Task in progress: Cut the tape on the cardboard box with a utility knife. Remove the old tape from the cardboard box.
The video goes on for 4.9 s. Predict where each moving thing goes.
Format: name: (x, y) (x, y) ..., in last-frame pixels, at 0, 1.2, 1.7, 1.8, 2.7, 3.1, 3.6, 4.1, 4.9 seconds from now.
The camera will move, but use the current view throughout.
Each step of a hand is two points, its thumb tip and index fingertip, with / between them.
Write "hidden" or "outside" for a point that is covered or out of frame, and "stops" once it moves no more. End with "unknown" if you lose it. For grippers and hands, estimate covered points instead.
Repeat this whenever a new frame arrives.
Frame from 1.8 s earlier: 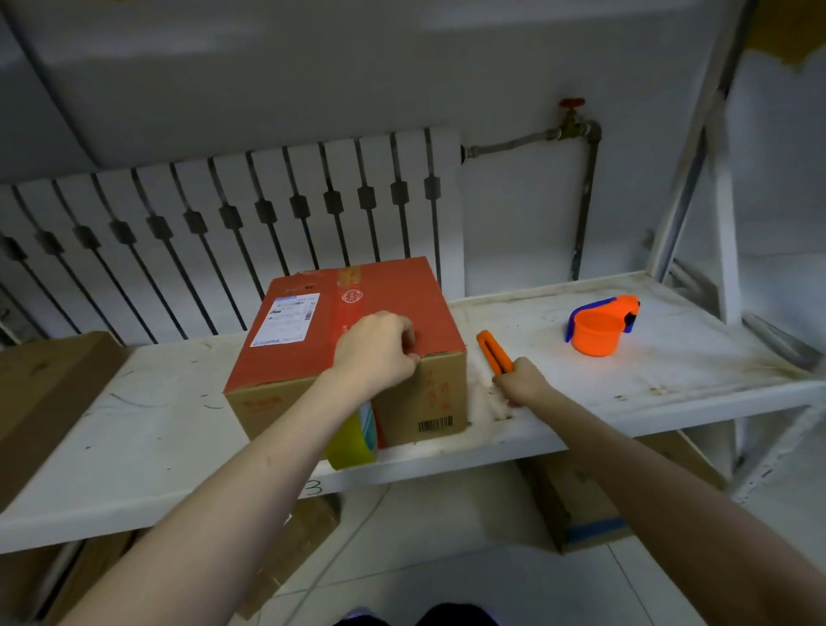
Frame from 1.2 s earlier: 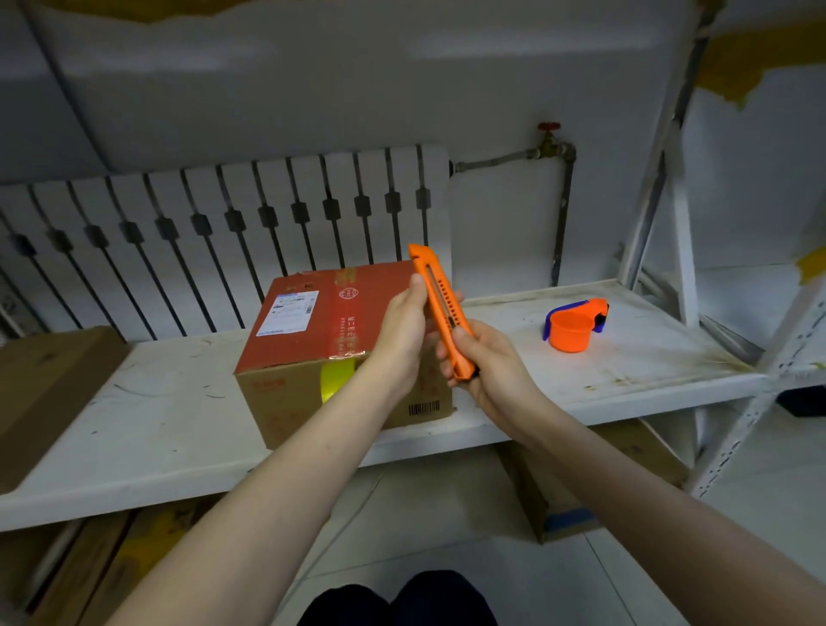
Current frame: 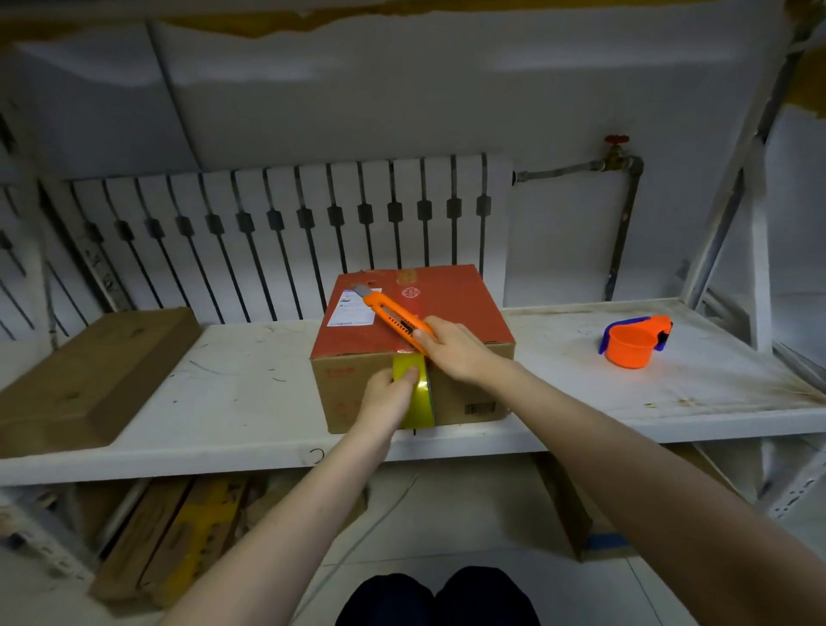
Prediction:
orange utility knife: (401, 320) (462, 379) (464, 380) (466, 381) (461, 318) stops
yellowish roll of clear tape: (413, 395) (408, 454) (408, 452) (407, 453) (395, 450) (380, 465) (334, 313) (332, 311) (327, 321)
left hand: (414, 364)/(418, 374) (409, 404)/(408, 408) (412, 401)/(406, 406) (410, 404)/(406, 407) (408, 401)/(404, 409) (395, 414)/(393, 421) (359, 307)/(353, 286) (362, 320)/(362, 296) (396, 347)/(399, 336)
right hand: (412, 328)/(417, 340) (479, 384)/(482, 379) (482, 381)/(485, 375) (482, 382)/(486, 375) (470, 324)/(472, 301) (437, 364)/(416, 345) (453, 356)/(441, 345) (421, 368)/(428, 367) (409, 372)/(410, 379)

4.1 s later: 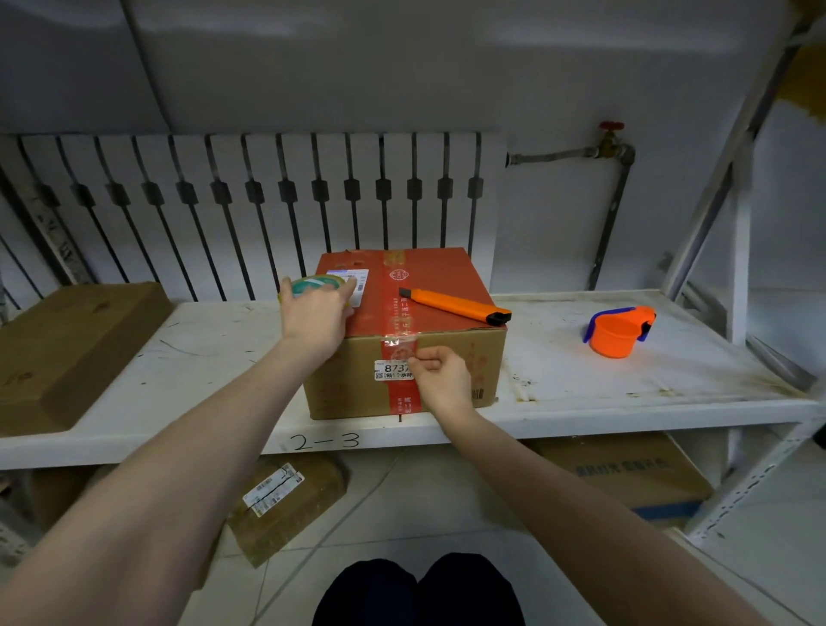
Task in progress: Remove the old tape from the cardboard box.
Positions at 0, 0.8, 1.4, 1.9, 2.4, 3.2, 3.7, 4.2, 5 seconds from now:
left hand: (350, 303)/(350, 277) (386, 332)/(389, 321) (407, 333)/(388, 321) (391, 349)/(387, 320) (389, 363)/(386, 324) (396, 346)/(386, 324) (392, 355)/(386, 326) (389, 347)/(388, 322) (386, 337)/(386, 318)
right hand: (411, 354)/(418, 354) (399, 358)/(400, 365) (406, 394)/(408, 398) (410, 328)/(412, 320) (405, 371)/(416, 333) (404, 361)/(415, 332) (407, 372)/(417, 334) (398, 344)/(415, 331) (400, 336)/(403, 319)

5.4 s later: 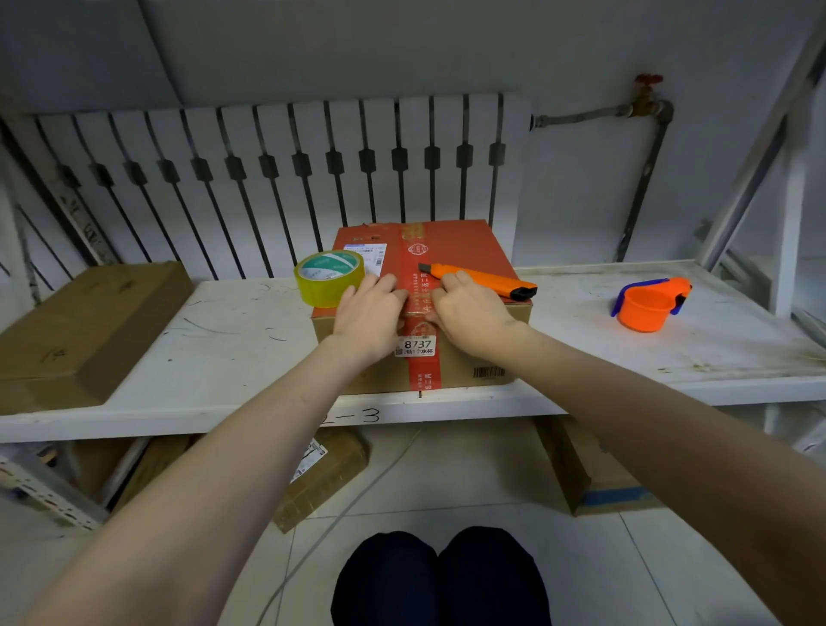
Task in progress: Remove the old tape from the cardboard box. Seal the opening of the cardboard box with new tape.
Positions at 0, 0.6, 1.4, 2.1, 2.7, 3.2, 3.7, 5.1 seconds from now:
yellowish roll of clear tape: (330, 278) (330, 278) (330, 278) (332, 272) (420, 243) (422, 245) (408, 287) (441, 289)
left hand: (403, 316)/(407, 288) (421, 315)/(408, 291) (411, 327)/(406, 296) (352, 290)/(342, 267) (417, 258)/(419, 241) (423, 269)/(430, 262) (404, 254)/(406, 254) (425, 279)/(432, 279)
right hand: (427, 311)/(435, 294) (425, 345)/(441, 302) (412, 328)/(431, 290) (414, 308)/(410, 296) (420, 244)/(444, 198) (423, 259)/(427, 219) (442, 275)/(429, 254) (467, 260)/(447, 221)

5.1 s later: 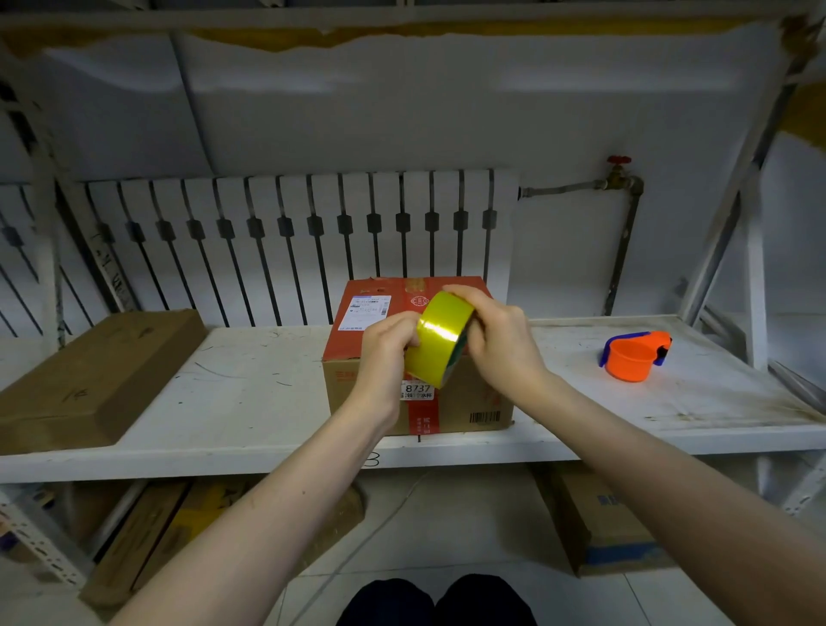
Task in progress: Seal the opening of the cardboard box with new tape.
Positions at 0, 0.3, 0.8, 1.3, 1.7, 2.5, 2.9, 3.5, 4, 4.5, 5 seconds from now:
left hand: (426, 330)/(431, 330) (434, 311)/(431, 309) (428, 328)/(443, 326) (433, 327)/(438, 327) (431, 318)/(429, 324) (417, 355)/(441, 335) (424, 324)/(422, 320) (428, 320)/(428, 315) (428, 344)/(427, 327) (462, 355)/(448, 336) (451, 355)/(440, 338)
right hand: (461, 313)/(444, 281) (438, 331)/(427, 292) (457, 324)/(437, 290) (462, 319)/(445, 284) (460, 318)/(446, 282) (456, 317)/(439, 288) (449, 322)/(434, 288) (453, 318)/(440, 282) (456, 316)/(442, 284) (483, 309)/(460, 289) (441, 335)/(439, 323)

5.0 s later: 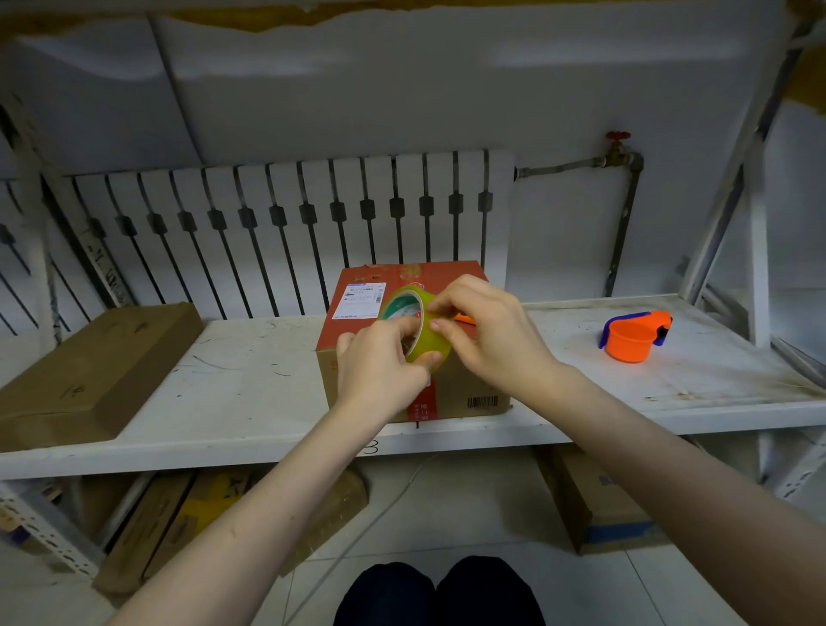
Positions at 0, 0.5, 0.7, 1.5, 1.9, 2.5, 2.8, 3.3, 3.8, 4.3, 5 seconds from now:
yellowish roll of clear tape: (416, 325) (416, 323) (417, 328) (420, 323) (418, 339) (420, 351) (401, 324) (385, 310) (378, 305) stops
left hand: (442, 341)/(431, 323) (445, 337)/(433, 319) (448, 341)/(438, 328) (449, 341)/(436, 325) (437, 336)/(423, 333) (424, 336)/(421, 334) (409, 319)/(406, 300) (370, 270)/(377, 234) (373, 266)/(371, 266) (373, 263)/(372, 261) (372, 260)/(373, 257)
right hand: (432, 321)/(429, 308) (432, 310)/(427, 304) (436, 315)/(431, 302) (429, 299)/(431, 296) (436, 306)/(438, 315) (432, 306)/(432, 284) (413, 285)/(419, 254) (388, 251)/(392, 238) (396, 241)/(385, 244) (428, 213)/(439, 189) (383, 258)/(377, 252)

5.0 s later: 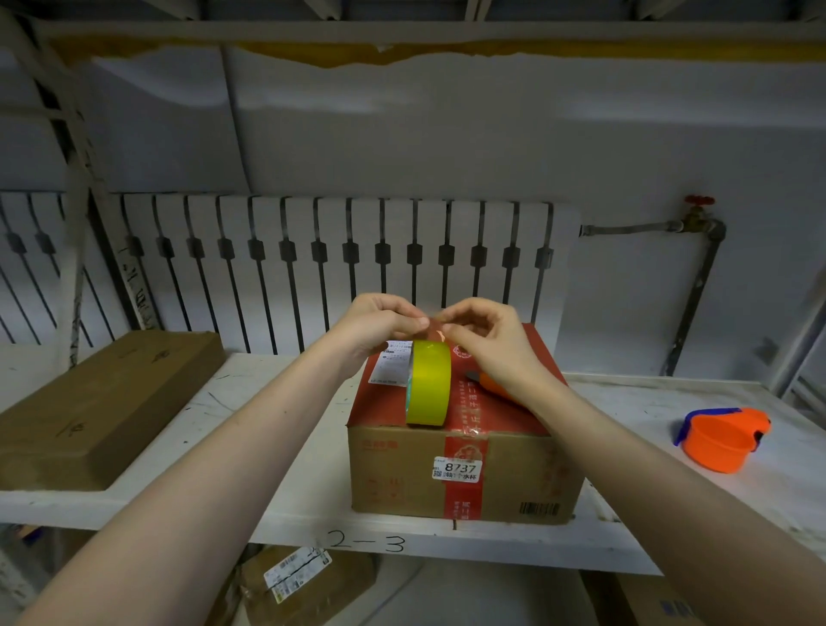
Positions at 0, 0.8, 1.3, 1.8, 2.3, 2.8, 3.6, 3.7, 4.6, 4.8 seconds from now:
yellowish roll of clear tape: (429, 382) (430, 381) (444, 381) (433, 378) (426, 379) (431, 380) (430, 386) (426, 387) (519, 404) (586, 412)
left hand: (428, 326)/(430, 323) (428, 330)/(430, 324) (429, 311)/(434, 322) (441, 309)/(433, 319) (422, 310)/(426, 322) (429, 311)/(433, 321) (431, 358)/(434, 371) (435, 358)/(435, 367) (511, 369)/(504, 364) (557, 385)/(573, 391)
right hand: (443, 327)/(437, 319) (444, 321)/(435, 308) (452, 321)/(440, 309) (449, 320)/(439, 307) (454, 326)/(449, 292) (429, 309)/(442, 331) (434, 343)/(430, 339) (438, 359)/(430, 353) (576, 445)/(563, 408) (594, 479)/(591, 446)

